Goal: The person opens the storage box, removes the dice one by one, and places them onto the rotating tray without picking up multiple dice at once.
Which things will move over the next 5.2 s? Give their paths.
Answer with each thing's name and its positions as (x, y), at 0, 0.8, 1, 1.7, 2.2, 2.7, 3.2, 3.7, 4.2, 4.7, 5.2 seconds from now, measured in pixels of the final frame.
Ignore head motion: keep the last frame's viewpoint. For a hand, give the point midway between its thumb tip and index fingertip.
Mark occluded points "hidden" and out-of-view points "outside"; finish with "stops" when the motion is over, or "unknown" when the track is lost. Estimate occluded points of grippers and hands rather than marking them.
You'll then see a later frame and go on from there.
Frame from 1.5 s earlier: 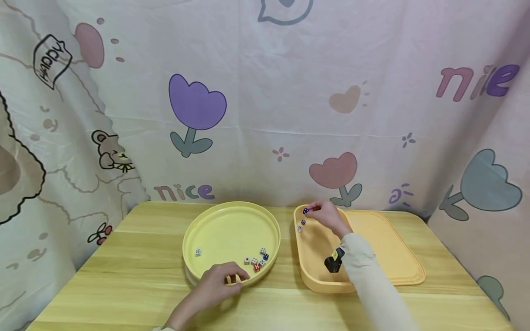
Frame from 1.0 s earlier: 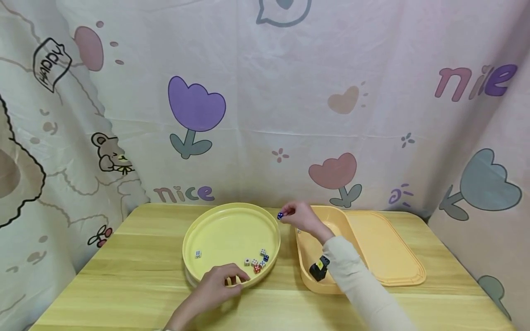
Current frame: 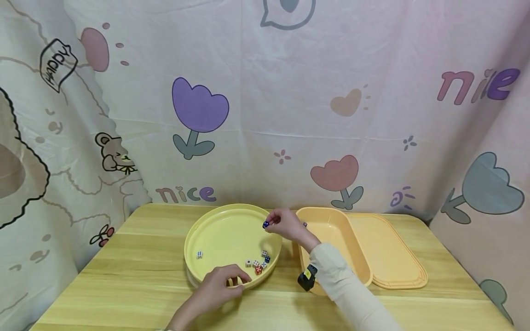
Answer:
dark blue die: (266, 224) (259, 233) stops
dark blue die: (305, 224) (305, 224) (305, 224) (305, 224) (305, 224) (304, 224) (304, 224) (305, 226) (307, 219) (289, 209) (264, 224)
right hand: (261, 229) (261, 223) (262, 220) (279, 211) (298, 213) (301, 224) (299, 228) (300, 230) (301, 222) (283, 213) (257, 229)

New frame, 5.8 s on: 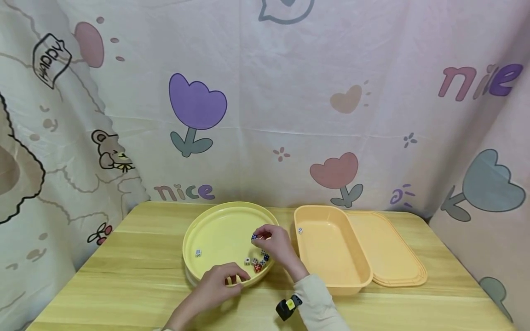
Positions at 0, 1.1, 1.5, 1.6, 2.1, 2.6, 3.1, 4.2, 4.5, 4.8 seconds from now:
white die: (300, 230) (300, 230) (300, 230) (300, 230) (300, 230) (300, 230) (300, 230) (305, 226) (307, 220) (308, 214)
right hand: (247, 241) (251, 235) (269, 217) (271, 214) (294, 196) (300, 210) (295, 224) (299, 230) unknown

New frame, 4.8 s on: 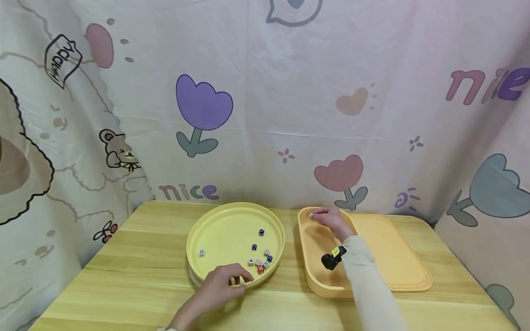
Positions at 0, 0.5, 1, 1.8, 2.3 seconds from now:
white die: (312, 216) (298, 209) (272, 228) (259, 239) (261, 256)
right hand: (306, 218) (292, 213) (266, 232) (252, 244) (254, 241)

